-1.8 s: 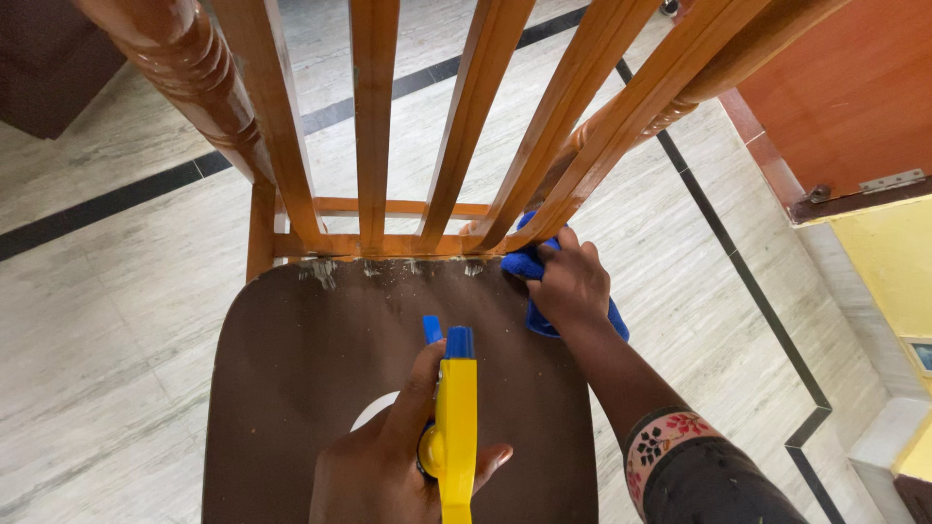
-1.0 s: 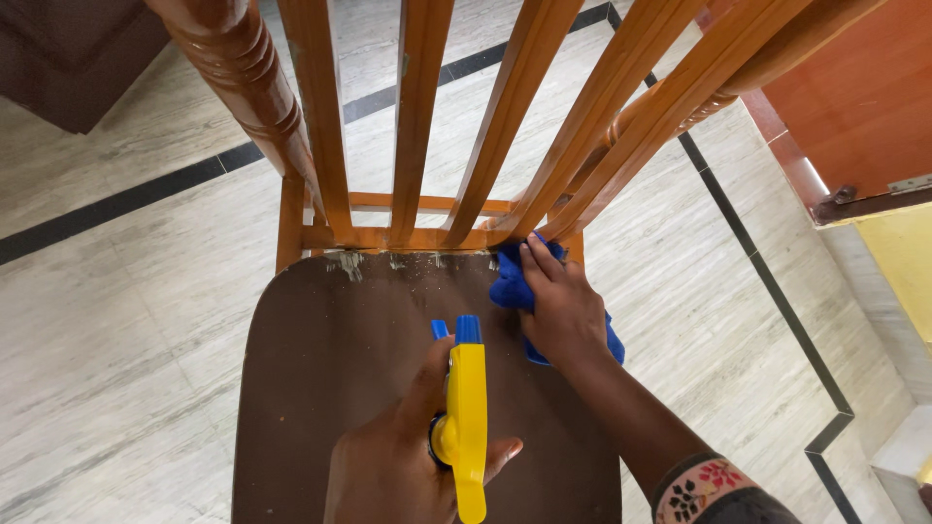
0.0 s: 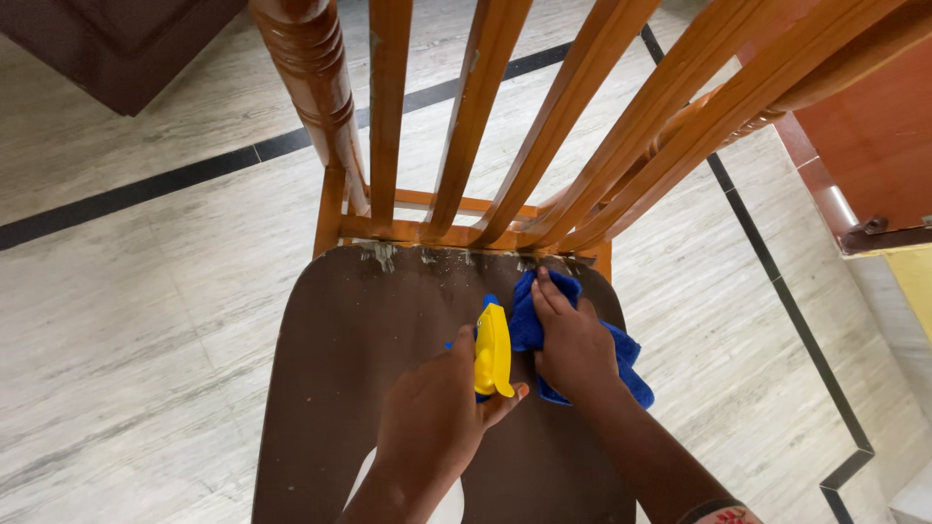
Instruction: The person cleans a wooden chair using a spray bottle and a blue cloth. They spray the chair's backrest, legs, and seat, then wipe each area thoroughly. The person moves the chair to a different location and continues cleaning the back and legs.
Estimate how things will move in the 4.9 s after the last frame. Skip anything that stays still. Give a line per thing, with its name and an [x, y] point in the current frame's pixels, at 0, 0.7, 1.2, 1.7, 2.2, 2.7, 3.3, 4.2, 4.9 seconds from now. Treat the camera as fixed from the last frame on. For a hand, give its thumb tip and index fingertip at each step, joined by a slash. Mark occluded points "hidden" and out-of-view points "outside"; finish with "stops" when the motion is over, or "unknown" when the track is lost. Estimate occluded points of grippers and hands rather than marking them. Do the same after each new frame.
spray bottle with yellow trigger head: [489, 360] [453, 384] [419, 397] [409, 408] [403, 410] [401, 411] [395, 421] [368, 431] [351, 436]
blue cloth: [561, 332] [558, 337] [538, 336] [504, 298] [511, 306] [487, 348] [448, 307] [411, 333] [416, 311]
left hand: [526, 395]/[465, 329] [484, 401]/[428, 354] [456, 414]/[395, 368] [446, 423]/[382, 368] [439, 426]/[379, 371] [437, 425]/[375, 367] [433, 436]/[366, 375] [407, 442]/[345, 376] [390, 451]/[325, 382]
right hand: [545, 356]/[532, 280] [543, 362]/[533, 283] [517, 356]/[531, 274] [487, 305]/[503, 240] [481, 320]/[496, 252] [461, 375]/[457, 301] [440, 305]/[451, 244] [399, 351]/[421, 283] [407, 309]/[419, 247]

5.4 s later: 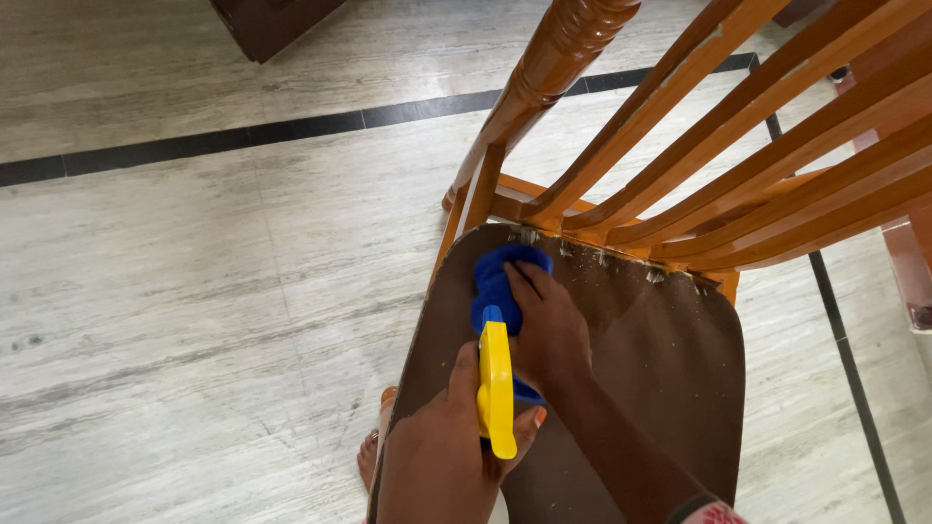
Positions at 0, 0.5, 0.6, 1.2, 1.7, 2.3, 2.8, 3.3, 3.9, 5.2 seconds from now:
spray bottle with yellow trigger head: [495, 397] [491, 414] [487, 413] [492, 419] [506, 421] [515, 416] [513, 416] [494, 423] [493, 453] [567, 518]
blue cloth: [502, 291] [488, 227] [491, 233] [516, 278] [611, 323] [707, 351] [627, 329] [536, 309] [539, 325] [714, 382]
left hand: [538, 421]/[469, 338] [529, 426]/[453, 351] [526, 426]/[451, 351] [533, 438]/[459, 353] [540, 441]/[479, 348] [550, 435]/[492, 346] [551, 432]/[490, 350] [537, 444]/[475, 353] [521, 479]/[471, 392] outside/[565, 486]
right hand: [490, 324]/[508, 264] [465, 221]/[503, 162] [474, 232]/[500, 168] [498, 320]/[499, 239] [598, 351]/[603, 279] [681, 361]/[724, 304] [571, 317]/[607, 281] [479, 318]/[500, 267] [482, 343]/[493, 287] [657, 379]/[691, 334]

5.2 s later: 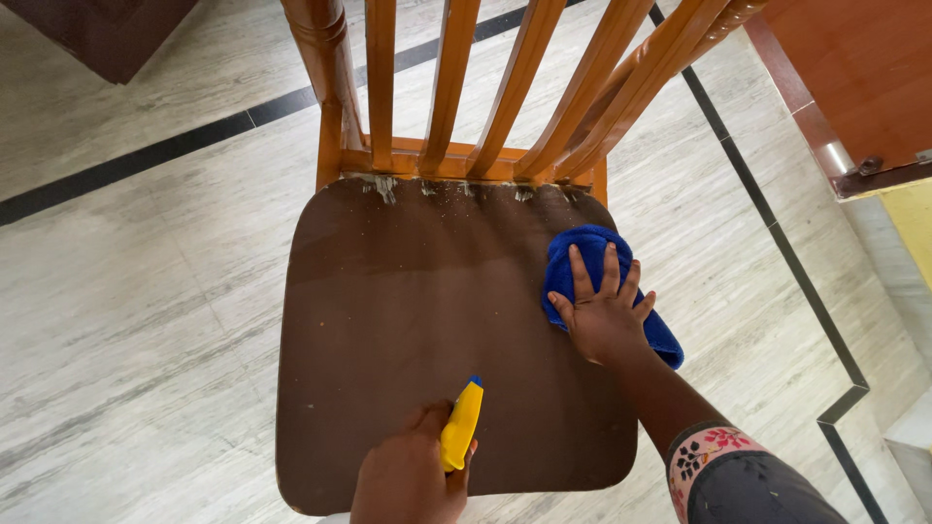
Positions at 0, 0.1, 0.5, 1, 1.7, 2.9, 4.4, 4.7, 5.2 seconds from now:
spray bottle with yellow trigger head: [457, 434] [461, 437] [445, 460] [333, 465] [289, 459] [187, 460] [152, 369] [141, 375] [137, 394]
blue cloth: [600, 285] [601, 284] [602, 285] [602, 282] [569, 276] [346, 265] [579, 259] [586, 281] [524, 294]
left hand: [469, 444]/[455, 406] [470, 447]/[456, 412] [452, 470]/[439, 429] [341, 471]/[327, 458] [299, 461]/[281, 419] [215, 448]/[188, 403] [196, 360]/[171, 324] [191, 361]/[168, 332] [189, 385]/[167, 346]
right hand: [549, 296]/[574, 247] [548, 296]/[573, 247] [548, 295]/[573, 246] [548, 294]/[573, 244] [502, 280]/[530, 233] [296, 329]/[286, 270] [535, 259]/[573, 218] [533, 285]/[563, 240] [449, 303]/[473, 255]

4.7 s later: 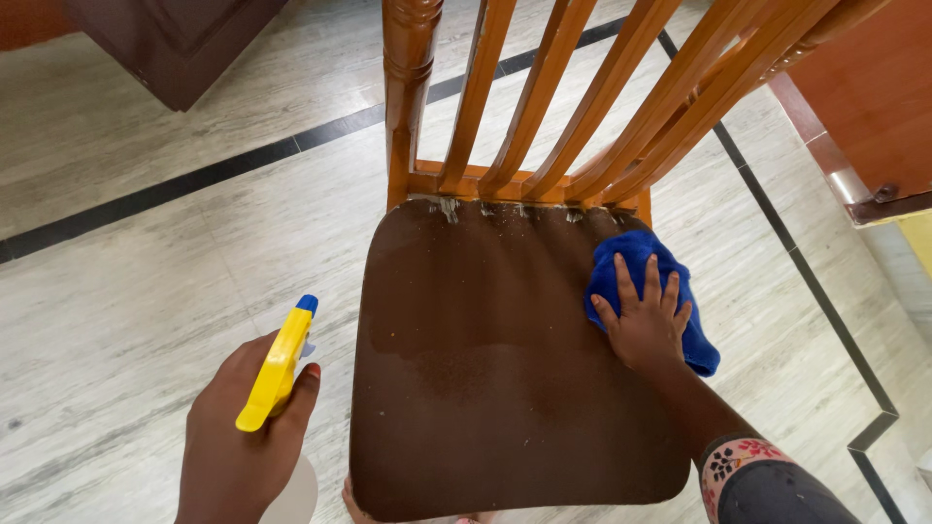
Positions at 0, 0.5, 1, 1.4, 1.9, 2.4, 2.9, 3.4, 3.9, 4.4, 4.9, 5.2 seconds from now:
spray bottle with yellow trigger head: [274, 378] [269, 396] [255, 422] [263, 420] [266, 419] [273, 423] [269, 430] [298, 438] [303, 448] [295, 450] [279, 460] [273, 461]
blue cloth: [645, 294] [588, 306] [507, 316] [429, 332] [509, 330] [610, 321] [652, 353] [619, 354] [541, 356] [499, 365] [423, 391] [433, 394]
left hand: [316, 366]/[292, 340] [311, 389]/[291, 353] [302, 403]/[278, 373] [308, 404]/[285, 365] [316, 402]/[281, 371] [320, 407]/[291, 370] [312, 417]/[283, 384] [332, 427]/[315, 389] [334, 438]/[322, 400] [332, 436]/[317, 401] [324, 445]/[303, 410] [320, 448]/[299, 416]
right hand: [592, 298]/[620, 255] [515, 316]/[536, 270] [436, 342]/[451, 289] [369, 404]/[360, 342] [451, 391]/[447, 331] [538, 344]/[555, 293] [584, 338]/[623, 301] [542, 343]/[579, 305] [466, 369]/[493, 320] [430, 407]/[438, 351] [372, 484]/[354, 430] [382, 492]/[362, 436]

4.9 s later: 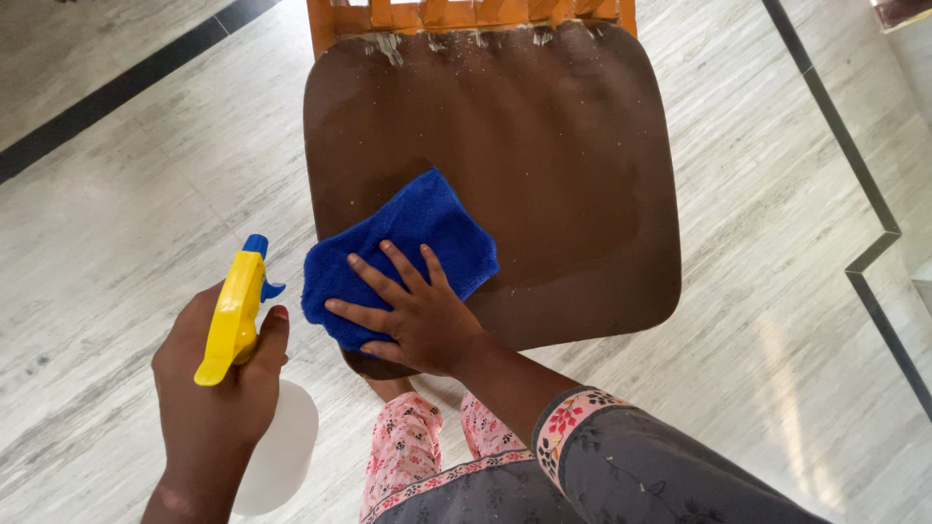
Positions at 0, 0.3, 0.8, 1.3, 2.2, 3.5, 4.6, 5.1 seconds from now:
spray bottle with yellow trigger head: [236, 332] [230, 334] [227, 344] [239, 350] [268, 368] [216, 383] [234, 378] [246, 368]
blue cloth: [396, 256] [406, 257] [454, 238] [549, 227] [590, 238] [477, 291] [633, 267] [636, 245]
left hand: [282, 313]/[251, 282] [279, 316]/[249, 289] [276, 324]/[245, 290] [288, 333]/[251, 301] [313, 347]/[282, 316] [277, 359]/[228, 333] [292, 347]/[246, 316] [292, 344]/[252, 306]
right hand: [362, 349]/[329, 302] [373, 354]/[338, 306] [413, 325]/[385, 271] [488, 291]/[481, 233] [520, 279]/[525, 224] [429, 363]/[408, 311] [579, 293]/[594, 241] [576, 262]/[597, 210]

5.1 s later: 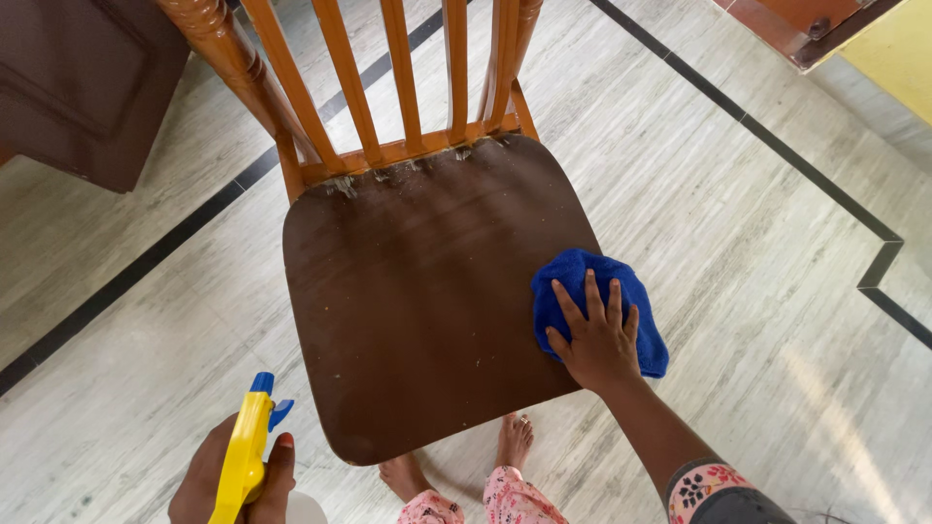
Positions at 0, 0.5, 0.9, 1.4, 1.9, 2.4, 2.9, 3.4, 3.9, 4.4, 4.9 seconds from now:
spray bottle with yellow trigger head: [245, 469] [223, 442] [207, 450] [193, 426] [141, 333] [95, 223] [35, 202] [132, 224] [148, 243] [151, 279] [168, 302]
blue cloth: [597, 309] [582, 253] [566, 230] [551, 191] [533, 180] [514, 178] [422, 211] [343, 223] [342, 225] [331, 255] [339, 288]
left hand: [284, 442]/[251, 412] [269, 415]/[235, 393] [259, 431]/[233, 416] [239, 398]/[205, 372] [196, 315]/[168, 298] [155, 216]/[129, 202] [103, 202]/[70, 175] [176, 230]/[156, 188] [193, 244]/[171, 204] [196, 287]/[174, 241] [214, 308]/[195, 273]
right hand: [548, 332]/[555, 283] [527, 275]/[535, 226] [514, 249]/[524, 200] [500, 218]/[509, 165] [482, 211]/[487, 157] [452, 210]/[457, 158] [369, 255]/[363, 201] [297, 274]/[278, 221] [289, 279]/[281, 239] [287, 326]/[270, 283] [300, 371]/[279, 332]

